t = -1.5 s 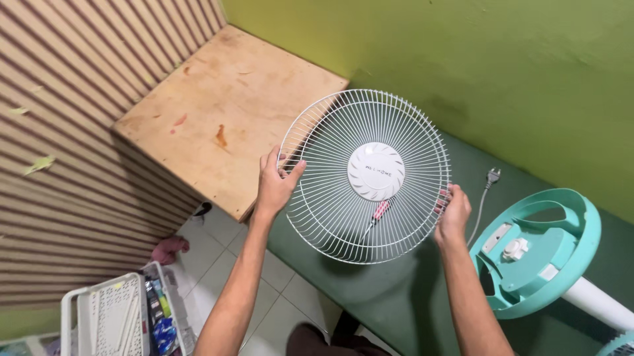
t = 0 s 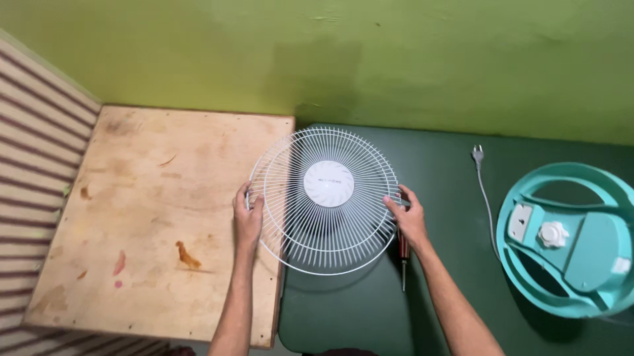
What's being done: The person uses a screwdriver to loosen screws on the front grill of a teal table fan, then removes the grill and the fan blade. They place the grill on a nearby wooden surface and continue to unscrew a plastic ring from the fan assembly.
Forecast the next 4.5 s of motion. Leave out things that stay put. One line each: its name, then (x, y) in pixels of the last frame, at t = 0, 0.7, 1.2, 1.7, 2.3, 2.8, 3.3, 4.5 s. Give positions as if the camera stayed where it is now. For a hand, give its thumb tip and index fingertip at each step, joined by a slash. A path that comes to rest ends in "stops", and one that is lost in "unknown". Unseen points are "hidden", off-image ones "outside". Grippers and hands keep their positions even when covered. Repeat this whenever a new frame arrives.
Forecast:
white wire front fan grill: (326, 193) (239, 206) (178, 210) (174, 214) (171, 216) (166, 213) (166, 213) hidden
left hand: (261, 195)/(249, 183) (173, 226)/(145, 213) (114, 228)/(101, 217) (127, 232)/(112, 217) (127, 229)/(109, 214) (193, 208)/(187, 204) (397, 279)/(388, 274) outside
right hand: (386, 199)/(400, 186) (305, 199)/(317, 177) (239, 202)/(260, 184) (225, 210)/(248, 192) (231, 206)/(251, 193) (296, 207)/(302, 218) (489, 308)/(487, 316) outside

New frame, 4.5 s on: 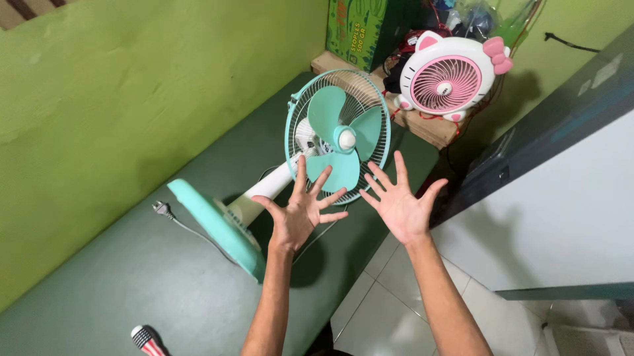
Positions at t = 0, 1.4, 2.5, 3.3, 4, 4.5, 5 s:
teal plastic fan ring: (338, 137) (338, 137) (338, 137) (338, 137) (338, 137) (337, 142) (324, 167)
left hand: (251, 199)/(303, 157) (338, 140)/(327, 136) (332, 140)/(330, 141) (332, 137)/(328, 138) (279, 116)/(267, 111) (291, 129)/(282, 125) (277, 149)/(264, 135)
right hand: (449, 179)/(396, 149) (345, 139)/(346, 123) (339, 139)/(347, 130) (342, 138)/(347, 127) (338, 66)/(333, 41) (352, 64)/(346, 58) (336, 95)/(328, 96)

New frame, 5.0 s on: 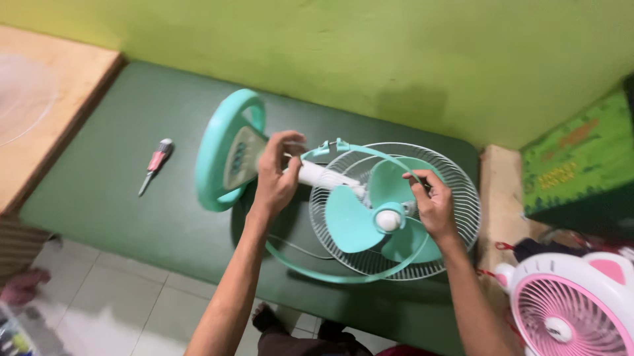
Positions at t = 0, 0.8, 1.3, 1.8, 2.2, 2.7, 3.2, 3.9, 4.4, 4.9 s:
teal plastic fan ring: (349, 213) (102, 219) outside outside outside (5, 39) (23, 52) (31, 64) (36, 65) (45, 70)
screwdriver with American flag handle: (156, 164) (156, 164) (156, 164) (155, 177) (159, 142) (174, 99) (91, 50) (49, 60) (26, 51) (66, 56)
left hand: (299, 157)/(299, 137) (5, 191)/(5, 177) outside outside outside outside outside outside outside outside
right hand: (413, 183)/(407, 176) (146, 204)/(149, 209) (76, 171)/(71, 168) (164, 167)/(143, 158) (161, 143)/(163, 135) (171, 109)/(182, 102) (83, 60)/(97, 52) (45, 60)/(59, 54) (21, 51)/(38, 41) (72, 44)/(82, 42)

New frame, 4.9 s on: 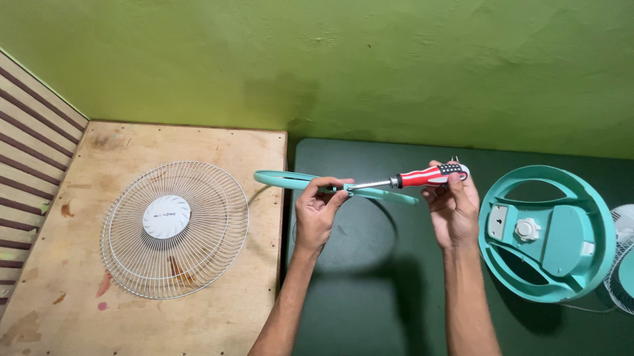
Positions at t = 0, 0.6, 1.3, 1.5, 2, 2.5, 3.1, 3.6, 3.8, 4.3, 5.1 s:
teal plastic fan ring: (337, 187) (334, 189) (355, 199) (368, 199) (414, 195) (431, 189) (440, 187) (435, 186) (438, 183) (444, 187) (444, 190)
screwdriver with American flag handle: (410, 179) (411, 198) (433, 211) (447, 209) (491, 202) (500, 201) (504, 205) (503, 201) (508, 203) stops
left hand: (344, 193)/(341, 182) (355, 199)/(351, 190) (378, 212)/(371, 205) (392, 212)/(386, 205) (441, 205)/(434, 197) (451, 210)/(443, 203) (460, 207)/(452, 200) (457, 207)/(449, 200) (461, 208)/(453, 200) stops
right hand: (457, 173)/(449, 165) (454, 208)/(445, 191) (488, 216)/(476, 200) (495, 213)/(490, 198) (540, 205)/(531, 190) (543, 206)/(541, 189) (556, 204)/(543, 188) (549, 203)/(548, 187) (557, 205)/(547, 190) (554, 203)/(552, 187) (555, 208)/(556, 193)

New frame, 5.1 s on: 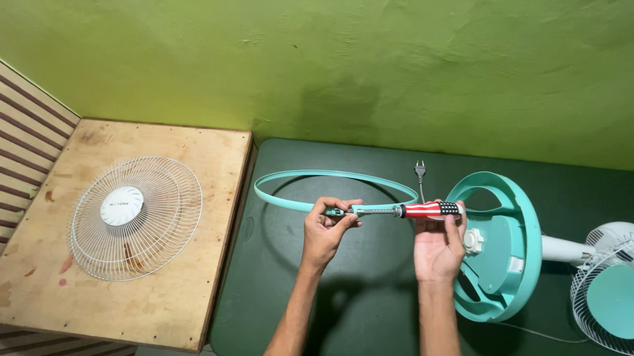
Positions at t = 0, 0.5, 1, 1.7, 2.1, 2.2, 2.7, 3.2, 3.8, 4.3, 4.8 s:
right hand: (451, 216)/(461, 200) (451, 218)/(457, 198) (461, 215)/(452, 201) (446, 224)/(451, 204) (449, 222)/(451, 205) (458, 223)/(451, 211) (458, 222)/(458, 211) (462, 225)/(462, 210) (456, 228)/(460, 210) (463, 227)/(464, 212) (457, 224)/(463, 206)

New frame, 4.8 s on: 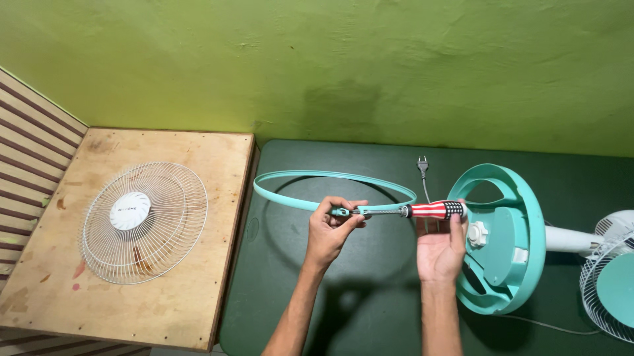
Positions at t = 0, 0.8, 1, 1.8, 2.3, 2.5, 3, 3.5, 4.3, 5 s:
teal plastic fan ring: (335, 192) (332, 195) (328, 195) (310, 197) (272, 197) (266, 194) (260, 193) stops
screwdriver with American flag handle: (415, 211) (408, 212) (407, 212) (390, 214) (355, 219) (348, 216) stops
left hand: (359, 215)/(351, 207) (351, 216)/(342, 208) (349, 218)/(340, 210) (329, 219)/(319, 211) (293, 224)/(284, 216) (285, 223)/(277, 216) (278, 221)/(271, 213) (277, 216)/(269, 208) stops
right hand: (455, 216)/(461, 199) (457, 212)/(453, 196) (456, 216)/(453, 200) (436, 221)/(434, 205) (397, 219)/(399, 205) (385, 221)/(390, 204) (386, 220)/(389, 204) (377, 217)/(386, 200) stops

